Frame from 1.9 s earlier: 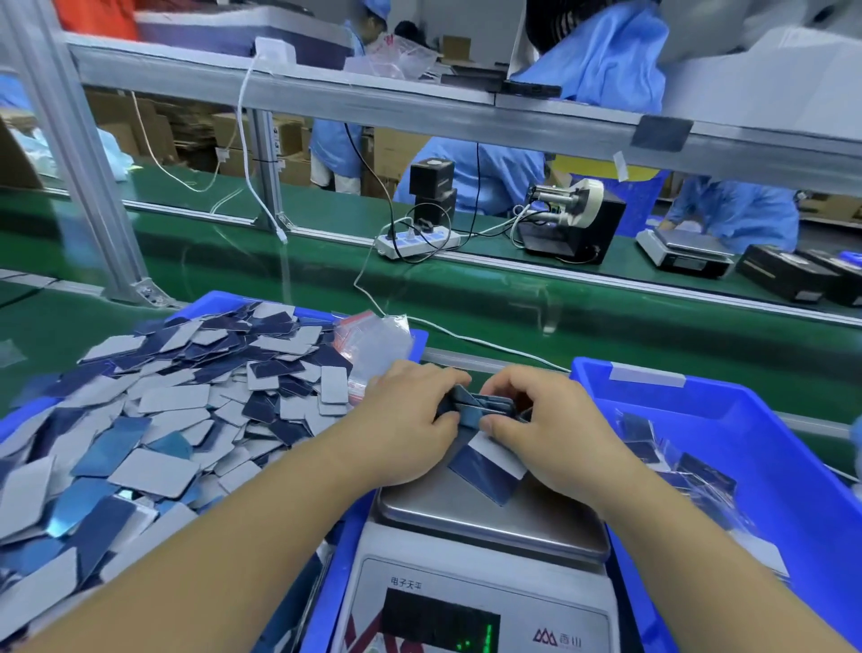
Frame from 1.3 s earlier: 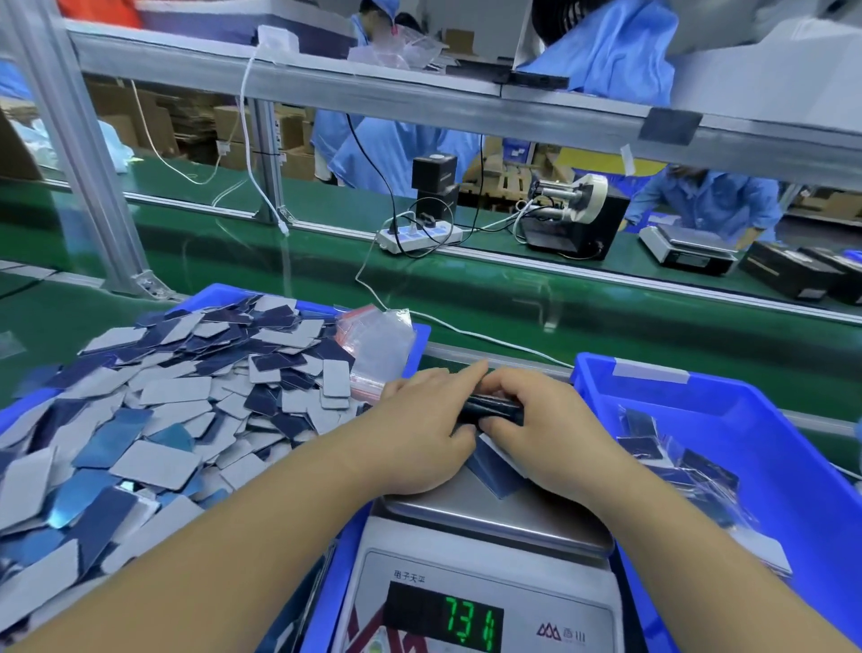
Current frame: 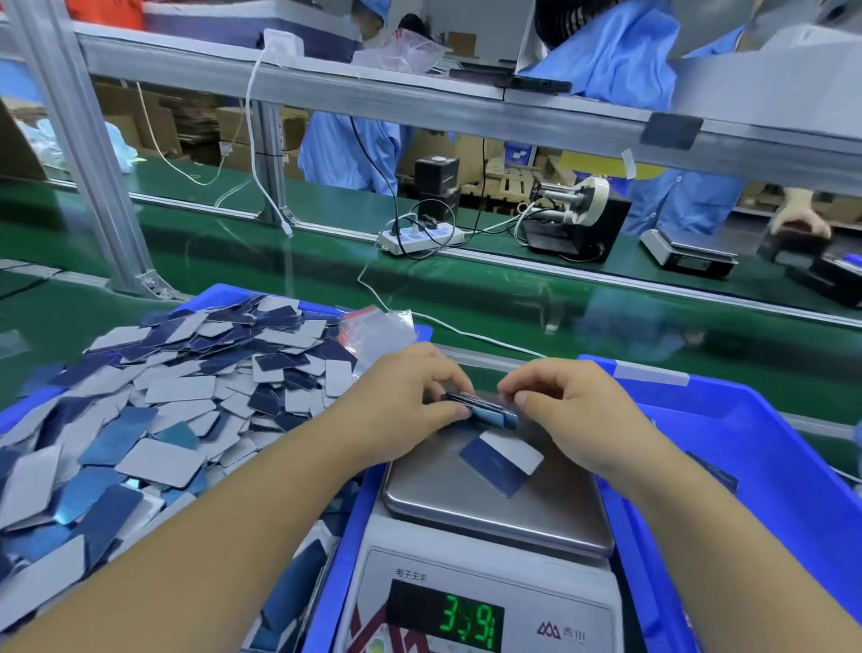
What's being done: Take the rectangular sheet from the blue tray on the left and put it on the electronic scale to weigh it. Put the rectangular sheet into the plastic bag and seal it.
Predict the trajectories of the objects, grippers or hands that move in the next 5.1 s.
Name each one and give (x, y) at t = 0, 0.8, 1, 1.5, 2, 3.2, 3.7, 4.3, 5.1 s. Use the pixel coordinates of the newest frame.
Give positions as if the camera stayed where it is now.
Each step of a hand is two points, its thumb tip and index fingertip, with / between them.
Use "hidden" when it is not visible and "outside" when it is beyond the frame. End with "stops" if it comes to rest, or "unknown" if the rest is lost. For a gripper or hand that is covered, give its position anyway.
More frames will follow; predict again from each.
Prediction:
stack of blue and grey rectangular sheets: (482, 411) (486, 403) (488, 414) (489, 416) (491, 418) (495, 412) (501, 410) (483, 413) (509, 359)
small clear zip plastic bag: hidden hidden hidden hidden hidden hidden hidden (376, 349) (469, 323)
left hand: (468, 407)/(472, 402) (465, 400)/(480, 386) (471, 411)/(484, 369) (474, 422)/(492, 364) (472, 422)/(491, 374) (473, 406)/(504, 371) (486, 428)/(491, 370) (355, 365)/(354, 364) (458, 374)/(445, 343)
right hand: (519, 393)/(497, 400) (527, 382)/(531, 383) (507, 384)/(496, 384) (510, 389)/(491, 386) (511, 393)/(497, 384) (488, 424)/(489, 409) (494, 421)/(491, 404) (487, 419)/(467, 404) (508, 364)/(505, 353)

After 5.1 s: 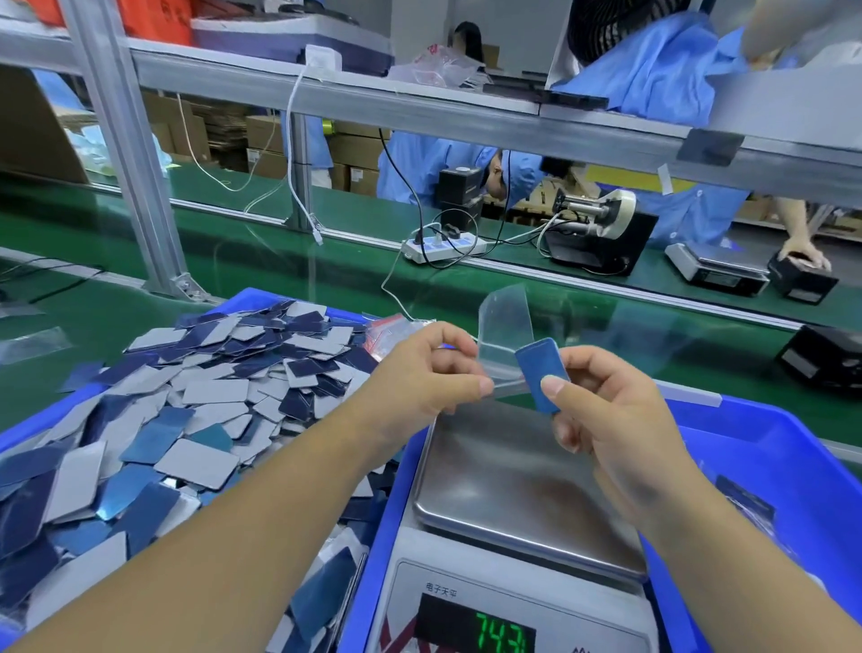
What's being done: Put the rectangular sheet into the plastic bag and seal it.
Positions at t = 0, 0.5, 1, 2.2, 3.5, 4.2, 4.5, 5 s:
stack of blue and grey rectangular sheets: (544, 374) (546, 374) (568, 361) (534, 385) (524, 394) (517, 402) (520, 394) (527, 391)
small clear zip plastic bag: (504, 337) (505, 360) (522, 358) (447, 351) (445, 354) (482, 358) (500, 369) (495, 340)
left hand: (492, 388)/(478, 356) (514, 382)/(515, 385) (508, 368)/(532, 415) (480, 379)/(462, 389) (480, 337)/(453, 391) (501, 376)/(511, 373) (513, 406)/(505, 405) (478, 339)/(495, 344)
right hand: (541, 379)/(541, 368) (546, 388)/(540, 364) (567, 377)/(567, 347) (538, 397)/(530, 374) (527, 402)/(510, 388) (513, 408)/(499, 385) (516, 408)/(523, 371) (530, 403)/(534, 382)

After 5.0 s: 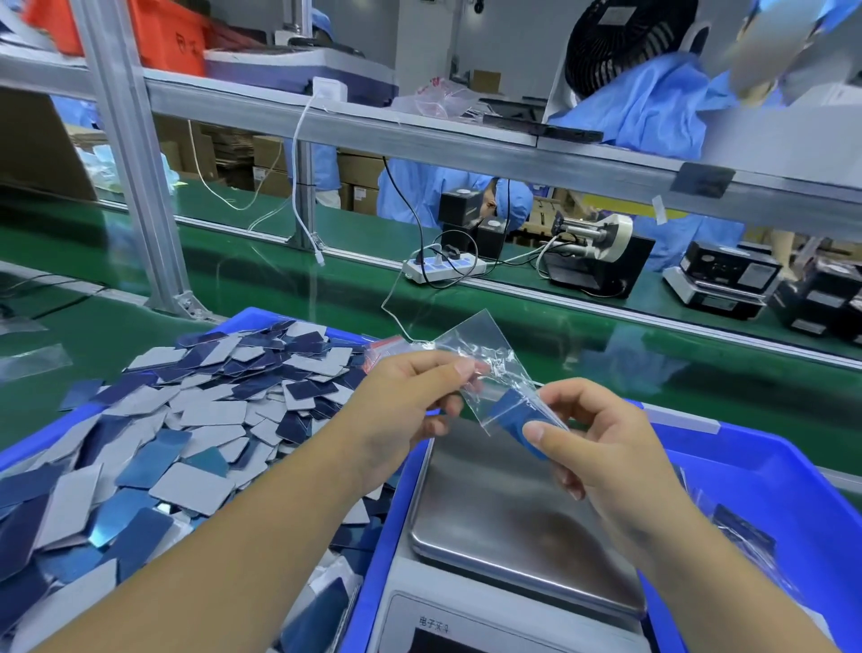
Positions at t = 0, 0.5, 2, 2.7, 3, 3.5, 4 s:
stack of blue and grey rectangular sheets: (523, 420) (523, 424) (504, 404) (511, 422) (506, 427) stops
small clear zip plastic bag: (492, 368) (491, 373) (489, 375) (498, 397) (493, 404) (495, 403) (499, 410)
left hand: (475, 366)/(491, 372) (509, 416)/(507, 402) (513, 421)/(511, 418) (514, 415)/(517, 419) (520, 427)/(522, 428) (511, 409)/(517, 405) (514, 419)/(525, 400)
right hand: (526, 432)/(530, 411) (524, 437)/(529, 418) (526, 423)/(522, 403) (529, 440)/(533, 401) (526, 450)/(527, 412) (527, 452)/(528, 404) (519, 451)/(527, 412)

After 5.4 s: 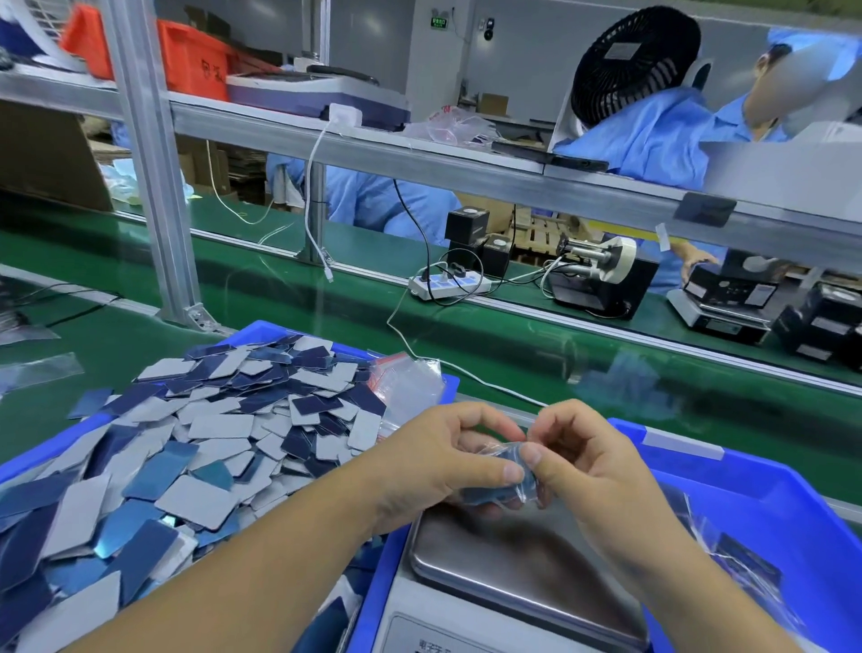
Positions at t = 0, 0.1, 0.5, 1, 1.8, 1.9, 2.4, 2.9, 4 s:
stack of blue and grey rectangular sheets: (496, 479) (497, 469) (490, 471) (527, 490) (500, 473) (502, 472) (505, 480) (504, 490) (502, 499)
small clear zip plastic bag: (500, 475) (502, 464) (494, 463) (529, 485) (502, 466) (505, 465) (507, 473) (501, 488) (503, 495)
left hand: (522, 474)/(526, 439) (521, 463)/(524, 430) (533, 474)/(525, 432) (519, 476)/(527, 450) (505, 440)/(496, 434) (503, 436)/(494, 431) (506, 437)/(494, 435) (515, 448)/(506, 445) (521, 456)/(523, 456)
right hand: (514, 451)/(530, 447) (513, 448)/(530, 443) (515, 468)/(526, 467) (535, 458)/(544, 445) (530, 448)/(546, 425) (534, 444)/(552, 423) (532, 451)/(545, 444) (529, 458)/(544, 446) (520, 463)/(541, 452)

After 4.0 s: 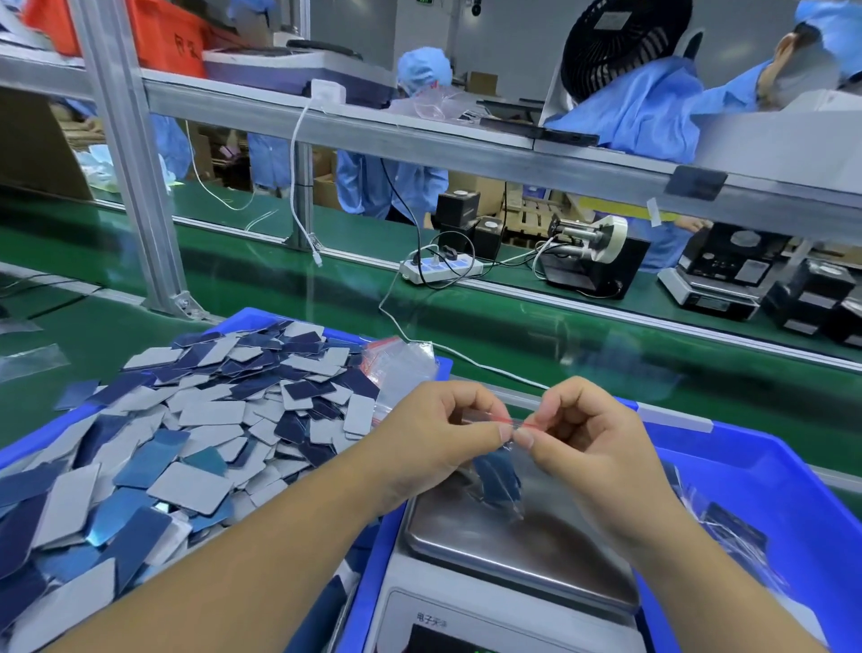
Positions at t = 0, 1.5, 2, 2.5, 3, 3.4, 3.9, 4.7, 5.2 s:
stack of blue and grey rectangular sheets: (496, 474) (519, 447) (533, 414) (539, 427) (539, 410) (531, 418) (518, 431) (507, 444) (516, 438)
small clear zip plastic bag: (497, 470) (520, 436) (536, 406) (545, 426) (546, 408) (538, 416) (525, 429) (511, 441) (522, 433)
left hand: (514, 432)/(516, 432) (495, 401)/(521, 403) (517, 427)/(535, 405) (538, 464)/(540, 404) (512, 418)/(514, 375) (510, 420)/(518, 392) (504, 419)/(517, 406) (492, 415)/(493, 418) (506, 423)/(510, 402)
right hand: (513, 438)/(534, 427) (542, 416)/(565, 410) (559, 388)/(556, 383) (539, 403)/(551, 390) (546, 400)/(547, 386) (533, 419)/(536, 398) (521, 426)/(514, 411) (519, 435)/(512, 433) (517, 436)/(516, 405)

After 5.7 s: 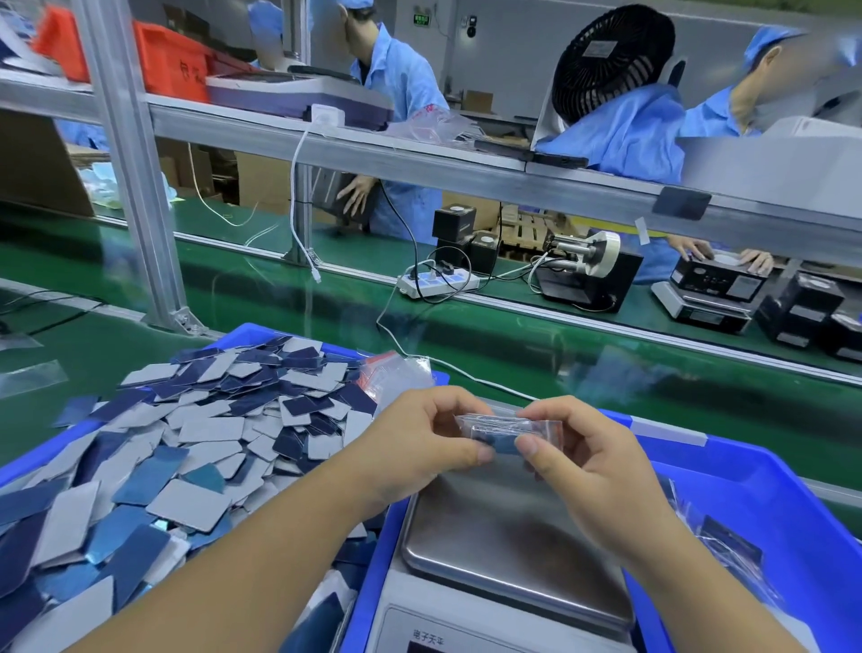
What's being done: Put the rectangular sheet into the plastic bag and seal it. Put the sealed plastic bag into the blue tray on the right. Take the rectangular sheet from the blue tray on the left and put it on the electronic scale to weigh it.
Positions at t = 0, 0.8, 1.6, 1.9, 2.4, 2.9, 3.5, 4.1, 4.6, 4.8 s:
stack of blue and grey rectangular sheets: (504, 436) (499, 448) (695, 515) hidden hidden hidden hidden hidden hidden hidden
small clear zip plastic bag: (509, 434) (501, 444) (695, 512) hidden hidden hidden hidden hidden hidden hidden
handful of blue and grey rectangular sheets: hidden hidden hidden hidden hidden hidden outside outside (270, 586) (315, 477)
left hand: (495, 460)/(501, 426) (485, 460)/(512, 436) (462, 436)/(484, 437) (466, 423)/(483, 431) (354, 380)/(354, 401) (334, 365)/(337, 388) (336, 367)/(346, 388) (339, 370)/(342, 392) (298, 332)/(307, 355) (309, 349)/(323, 372)
right hand: (520, 442)/(515, 418) (521, 448)/(525, 441) (744, 516)/(726, 513) (692, 543)/(686, 564) (394, 498)/(391, 499) (275, 646)/(261, 575) outside/(278, 608) outside (268, 567)/(280, 554) (313, 446)/(329, 450)

